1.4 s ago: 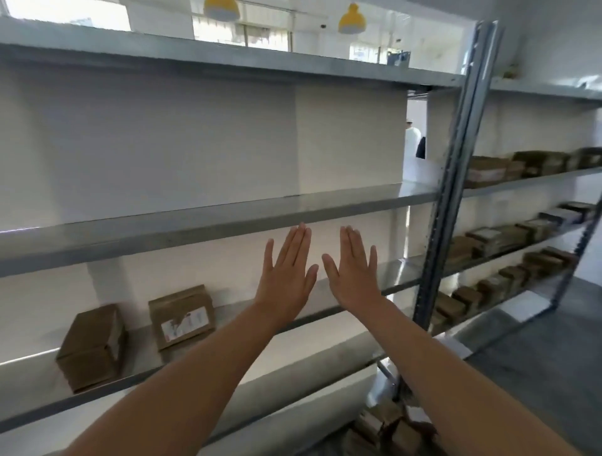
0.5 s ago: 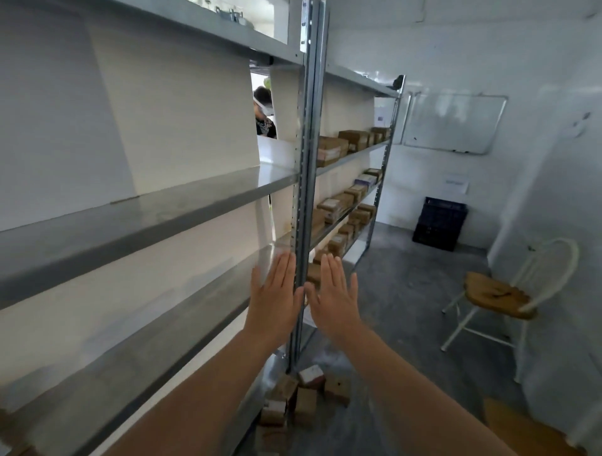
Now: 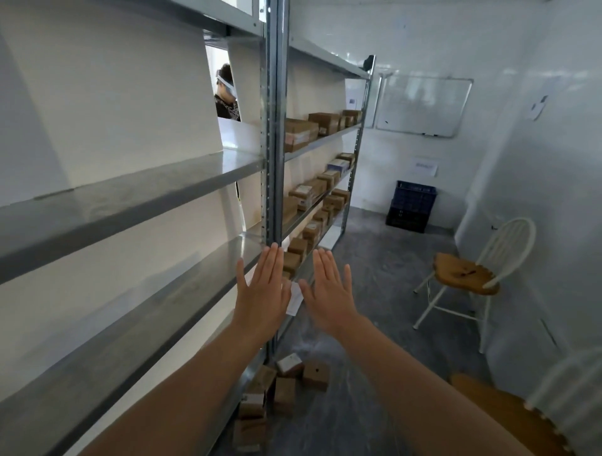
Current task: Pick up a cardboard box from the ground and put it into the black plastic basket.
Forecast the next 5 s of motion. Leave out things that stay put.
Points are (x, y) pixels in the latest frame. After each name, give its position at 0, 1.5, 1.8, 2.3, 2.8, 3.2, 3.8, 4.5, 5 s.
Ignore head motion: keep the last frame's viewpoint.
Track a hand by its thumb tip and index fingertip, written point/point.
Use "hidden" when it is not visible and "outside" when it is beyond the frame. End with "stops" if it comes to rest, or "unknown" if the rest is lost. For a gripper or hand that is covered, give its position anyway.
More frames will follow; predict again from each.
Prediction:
left hand: (288, 280)/(276, 257) (342, 245)/(334, 224) (319, 244)/(312, 225) (324, 245)/(317, 226) (350, 228)/(340, 213) (359, 240)/(349, 225) (355, 231)/(347, 216) (324, 232)/(317, 226) (311, 238)/(306, 228)
right hand: (303, 276)/(317, 249) (361, 244)/(371, 227) (329, 243)/(338, 226) (332, 243)/(340, 227) (349, 227)/(355, 213) (358, 233)/(361, 220) (355, 232)/(358, 220) (325, 234)/(326, 225) (310, 237)/(308, 231)

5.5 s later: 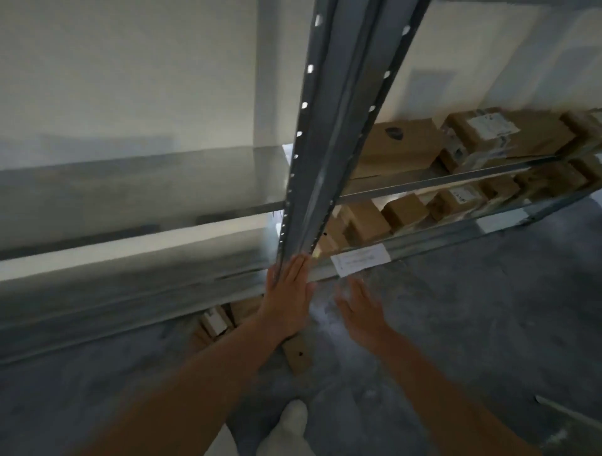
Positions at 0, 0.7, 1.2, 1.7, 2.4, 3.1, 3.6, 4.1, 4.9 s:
small brown cardboard box with shipping label and black mark: (297, 354) (297, 354) (300, 353) (297, 342) (215, 315) outside hidden hidden hidden
left hand: (310, 279)/(307, 255) (257, 357)/(260, 356) (290, 340)/(289, 337) (279, 330)/(281, 336) (167, 324)/(179, 334) outside unknown
right hand: (338, 301)/(343, 283) (303, 348)/(309, 343) (305, 355)/(306, 361) (310, 335)/(308, 342) (254, 296)/(249, 304) outside unknown

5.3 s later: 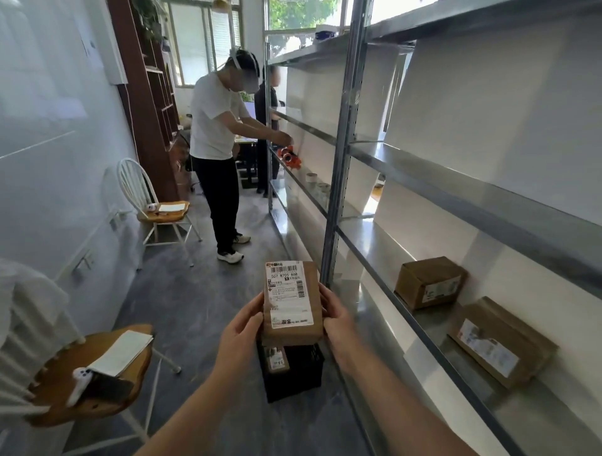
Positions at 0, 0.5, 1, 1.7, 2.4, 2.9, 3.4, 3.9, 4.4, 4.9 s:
small brown cardboard box with shipping label and black mark: (292, 303) (250, 263) (216, 237) (250, 219) (272, 225) (267, 228) (278, 248) (287, 297) (293, 330) (294, 341)
left hand: (261, 316)/(268, 293) (231, 279)/(237, 263) (202, 251)/(208, 242) (236, 231)/(238, 226) (261, 235)/(261, 231) (259, 239)/(260, 238) (269, 261)/(272, 257) (282, 305)/(282, 301) (290, 336)/(289, 337) (293, 348)/(290, 345)
right hand: (312, 310)/(311, 284) (275, 272)/(273, 254) (244, 250)/(243, 233) (268, 231)/(265, 219) (290, 235)/(289, 232) (287, 238)/(283, 236) (296, 253)/(291, 256) (299, 304)/(296, 307) (301, 329)/(301, 337) (299, 343)/(305, 348)

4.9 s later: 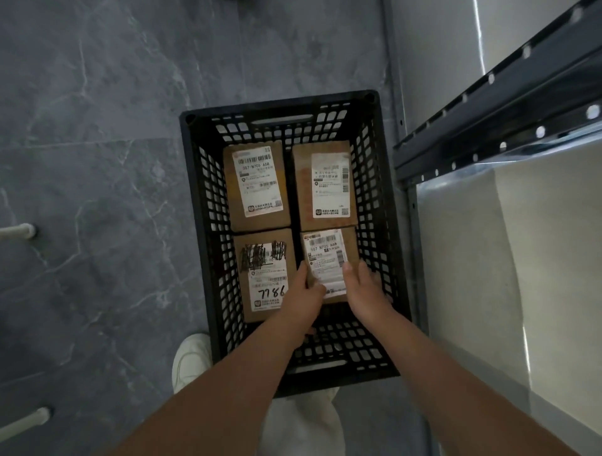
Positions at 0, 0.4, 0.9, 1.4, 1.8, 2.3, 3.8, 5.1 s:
small brown cardboard box with shipping label and black mark: (330, 263) (323, 260) (326, 279) (326, 279) hidden hidden hidden hidden
left hand: (323, 287)/(316, 256) (320, 277)/(318, 265) (279, 81)/(282, 58) unknown
right hand: (346, 260)/(358, 257) (335, 260)/(335, 249) (368, 19)/outside unknown

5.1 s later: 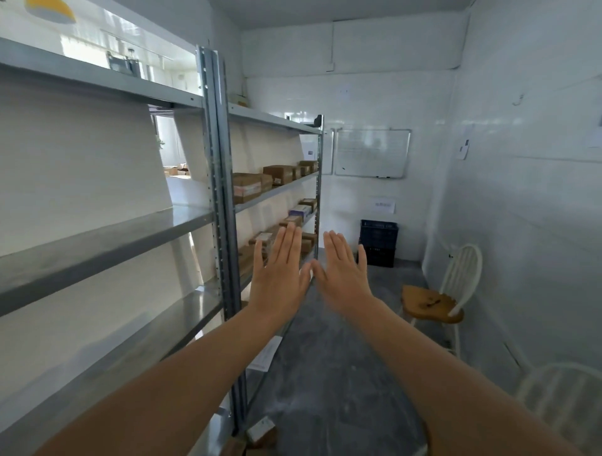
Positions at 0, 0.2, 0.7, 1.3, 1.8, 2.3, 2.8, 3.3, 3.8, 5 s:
left hand: (308, 258)/(295, 225) (323, 258)/(311, 225) (315, 265)/(305, 241) (289, 261)/(285, 242) (273, 272)/(268, 254) (271, 283)/(262, 267) (283, 297)/(269, 283) (251, 331)/(240, 319) (230, 382)/(220, 375) outside
right hand: (315, 257)/(327, 231) (327, 262)/(340, 238) (331, 258)/(342, 238) (295, 261)/(308, 245) (294, 272)/(302, 255) (280, 287)/(284, 272) (287, 298)/(290, 283) (268, 324)/(272, 313) (245, 370)/(249, 361) outside

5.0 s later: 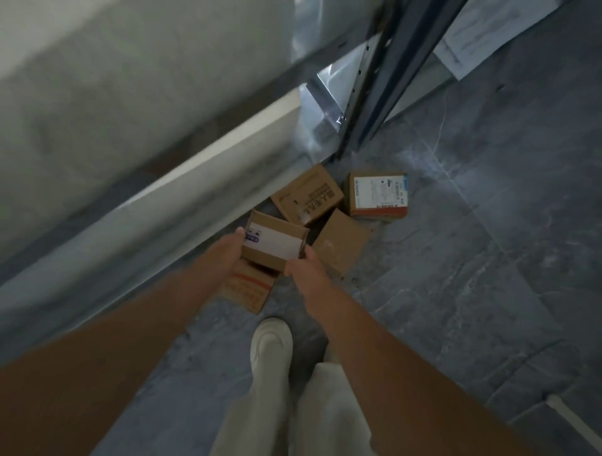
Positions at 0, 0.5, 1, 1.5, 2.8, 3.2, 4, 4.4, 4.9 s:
long cardboard box with white tape and blue-marked label: (274, 241) (372, 284) hidden hidden hidden hidden hidden hidden hidden
left hand: (238, 226)/(252, 238) (234, 172)/(256, 244) unknown
right hand: (291, 272)/(294, 245) (435, 347)/(397, 286) unknown

